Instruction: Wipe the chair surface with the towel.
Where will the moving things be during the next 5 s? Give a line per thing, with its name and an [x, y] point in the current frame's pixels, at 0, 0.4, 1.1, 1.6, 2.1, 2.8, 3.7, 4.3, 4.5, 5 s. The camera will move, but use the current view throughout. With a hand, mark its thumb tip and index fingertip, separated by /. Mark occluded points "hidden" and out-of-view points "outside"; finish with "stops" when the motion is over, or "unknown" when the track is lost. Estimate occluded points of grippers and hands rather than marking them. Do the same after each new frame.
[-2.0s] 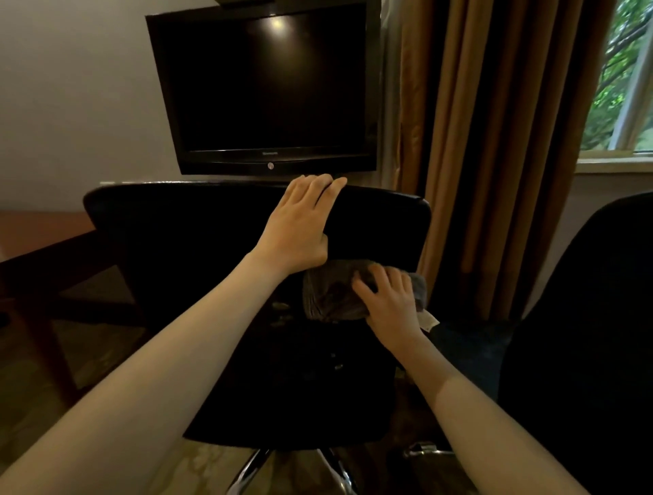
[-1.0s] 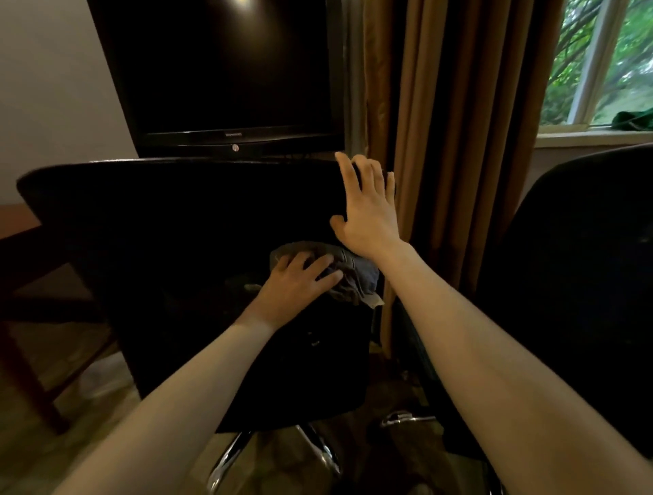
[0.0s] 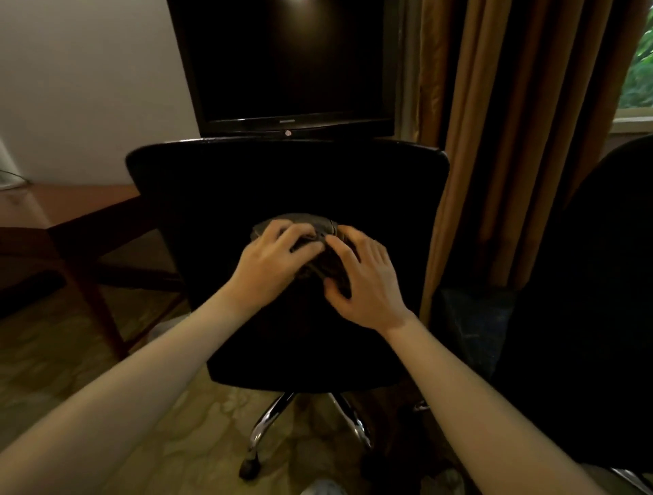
gray striped towel: [309, 243] [301, 243] [300, 306] [236, 240] [256, 312] [251, 295] [238, 312] [191, 288] [184, 278] [227, 348]
left hand: [307, 245]/[319, 238] [271, 272]/[291, 248] [280, 317]/[298, 297] [207, 264]/[221, 236] [236, 325]/[247, 309] [225, 317]/[242, 289] [214, 332]/[223, 307] [171, 314]/[173, 286] [162, 294]/[164, 271] [206, 362]/[214, 347]
right hand: [325, 272]/[332, 231] [326, 269]/[309, 239] [318, 330]/[305, 305] [262, 257]/[233, 228] [283, 337]/[258, 306] [272, 310]/[249, 284] [267, 318]/[245, 303] [203, 287]/[195, 279] [207, 282]/[187, 273] [250, 357]/[233, 346]

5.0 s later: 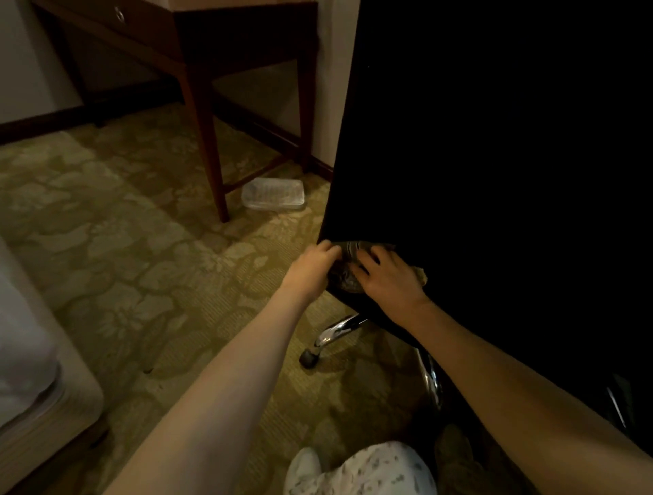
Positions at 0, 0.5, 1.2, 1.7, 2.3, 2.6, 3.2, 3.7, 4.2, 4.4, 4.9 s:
gray striped towel: [352, 265] [392, 242] [421, 313] [553, 265] [465, 329] [478, 338] [651, 335] [560, 343] [596, 381] outside [540, 374]
left hand: [323, 270]/[336, 255] [354, 249]/[367, 229] [380, 319]/[410, 304] [489, 263]/[541, 262] [437, 327]/[462, 320] [455, 330]/[472, 323] [572, 336]/[623, 332] [505, 356]/[554, 354] [548, 379]/[587, 378] [648, 375]/outside [513, 370]/[546, 368]
right hand: [377, 289]/[362, 267] [419, 251]/[401, 234] [451, 369]/[438, 324] [564, 302]/[583, 273] [481, 377]/[477, 339] [486, 367]/[493, 337] outside [567, 372]/[582, 346] [582, 406]/[618, 384] outside [553, 396]/[554, 357]

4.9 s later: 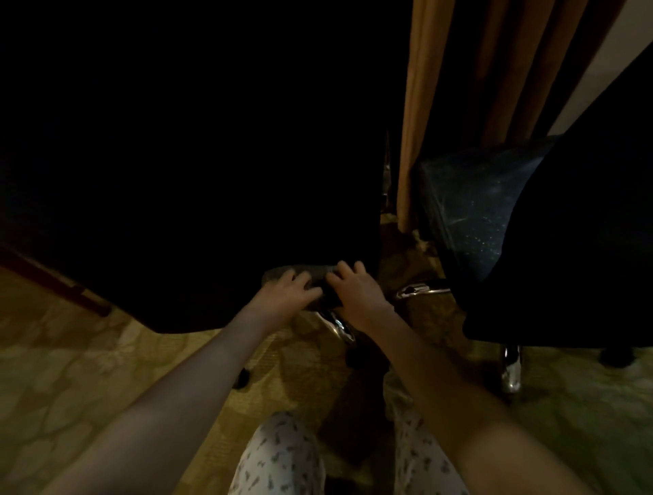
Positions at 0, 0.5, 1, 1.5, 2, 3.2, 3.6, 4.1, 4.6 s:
gray striped towel: [318, 284] [218, 306] [212, 294] [266, 329] [265, 284] outside outside outside hidden
black office chair: [209, 148] [209, 148] [209, 148] [209, 148] [209, 148] [163, 194] [168, 187] [143, 191] [105, 204]
left hand: [293, 297]/[320, 277] [186, 355]/[209, 328] [185, 324]/[202, 311] [237, 331]/[260, 310] [225, 287]/[256, 256] outside outside outside unknown
right hand: [337, 293]/[324, 264] [270, 333]/[239, 311] [247, 297]/[227, 291] [302, 352]/[283, 320] [312, 323]/[290, 272] outside outside outside unknown

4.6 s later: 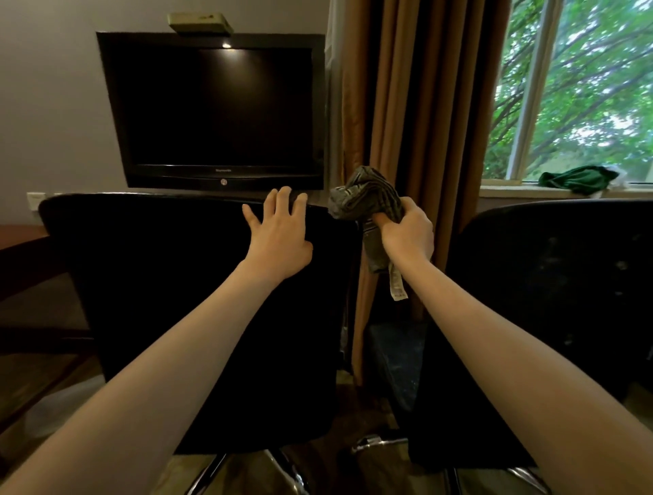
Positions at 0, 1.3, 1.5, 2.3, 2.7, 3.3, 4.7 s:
gray striped towel: [368, 202] [589, 257] [587, 239] [462, 188] [457, 237] [425, 319] [512, 201]
black office chair: [214, 322] [261, 302] stops
black office chair: [546, 327] [541, 328] [525, 328] [503, 310] stops
left hand: [308, 241]/[301, 192] [461, 227]/[466, 203] [427, 226]/[436, 202] [448, 226]/[452, 181] [435, 254]/[441, 247] [414, 307]/[423, 305] [473, 223]/[496, 192]
right hand: [378, 209]/[384, 204] [610, 266]/[622, 259] [607, 249]/[620, 241] [474, 196]/[475, 174] [470, 248]/[461, 230] [441, 311]/[427, 301] [529, 203]/[520, 185]

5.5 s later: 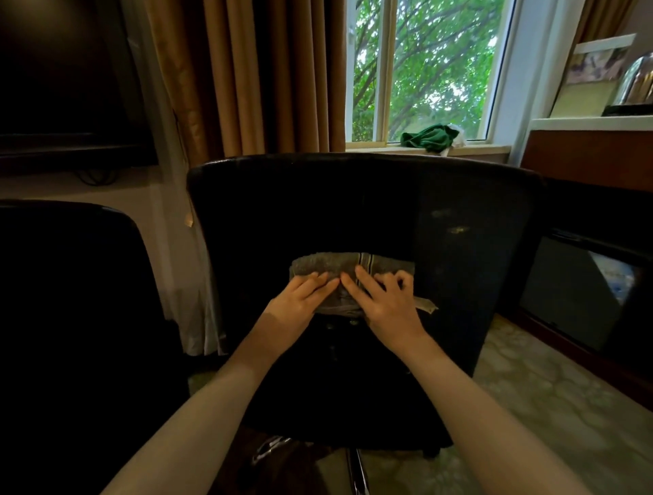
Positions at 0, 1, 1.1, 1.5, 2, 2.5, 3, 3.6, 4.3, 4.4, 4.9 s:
gray striped towel: [349, 281] [375, 241] [373, 255] [362, 296] [417, 218] [420, 277] [430, 303] [477, 274] [402, 351] [405, 326] [375, 315]
left hand: [312, 305]/[334, 278] [326, 280]/[358, 236] [327, 289]/[360, 248] [346, 334]/[355, 291] [398, 233]/[415, 208] [389, 294]/[408, 276] [398, 321]/[421, 301] [438, 302]/[469, 287] [389, 374]/[401, 362] [398, 340]/[407, 332] [353, 328]/[366, 318]
right hand: [366, 290]/[349, 267] [397, 250]/[377, 230] [394, 265]/[376, 244] [385, 319]/[367, 287] [441, 241]/[437, 203] [441, 297]/[429, 266] [459, 324]/[438, 292] [488, 314]/[493, 276] [421, 383]/[414, 351] [427, 352]/[420, 322] [392, 334]/[379, 311]

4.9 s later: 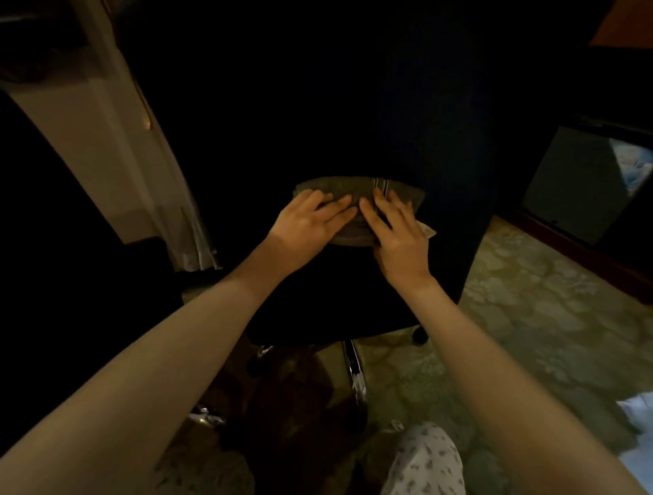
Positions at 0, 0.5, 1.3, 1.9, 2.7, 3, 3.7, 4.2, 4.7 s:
gray striped towel: [357, 208] [321, 291] [278, 212] [275, 292] [249, 241] [277, 292] [352, 253] [351, 283] [367, 298]
left hand: [331, 224]/[347, 213] [288, 325]/[311, 298] [246, 239]/[268, 218] [246, 310]/[270, 284] [221, 289]/[230, 256] [255, 307]/[268, 289] [309, 288]/[325, 258] [312, 297]/[337, 278] [344, 309]/[366, 286]
right hand: [377, 229]/[363, 205] [337, 313]/[323, 283] [303, 217]/[275, 199] [303, 311]/[282, 283] [247, 252]/[236, 238] [275, 290]/[270, 282] [358, 262]/[346, 243] [366, 291]/[351, 273] [385, 317]/[370, 289]

